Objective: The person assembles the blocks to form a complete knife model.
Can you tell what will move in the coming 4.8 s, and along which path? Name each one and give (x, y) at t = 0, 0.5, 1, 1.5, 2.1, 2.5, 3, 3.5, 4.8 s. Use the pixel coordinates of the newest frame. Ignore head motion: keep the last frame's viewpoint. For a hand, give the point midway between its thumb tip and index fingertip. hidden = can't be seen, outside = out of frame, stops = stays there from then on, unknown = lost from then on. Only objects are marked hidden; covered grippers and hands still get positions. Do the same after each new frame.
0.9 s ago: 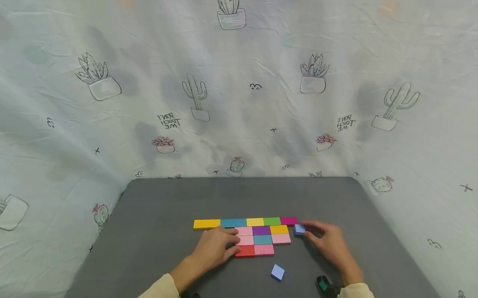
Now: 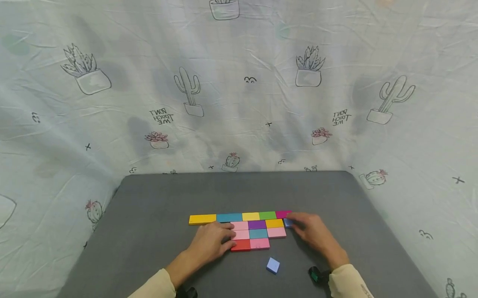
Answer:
small light blue square block: (273, 265) (273, 265) (273, 265) (273, 265) (273, 265) (273, 265) (273, 265) (273, 266) (274, 243)
right hand: (288, 225) (287, 224) (279, 223) (292, 228) (312, 263) (289, 268) (274, 273) (273, 273) (273, 249)

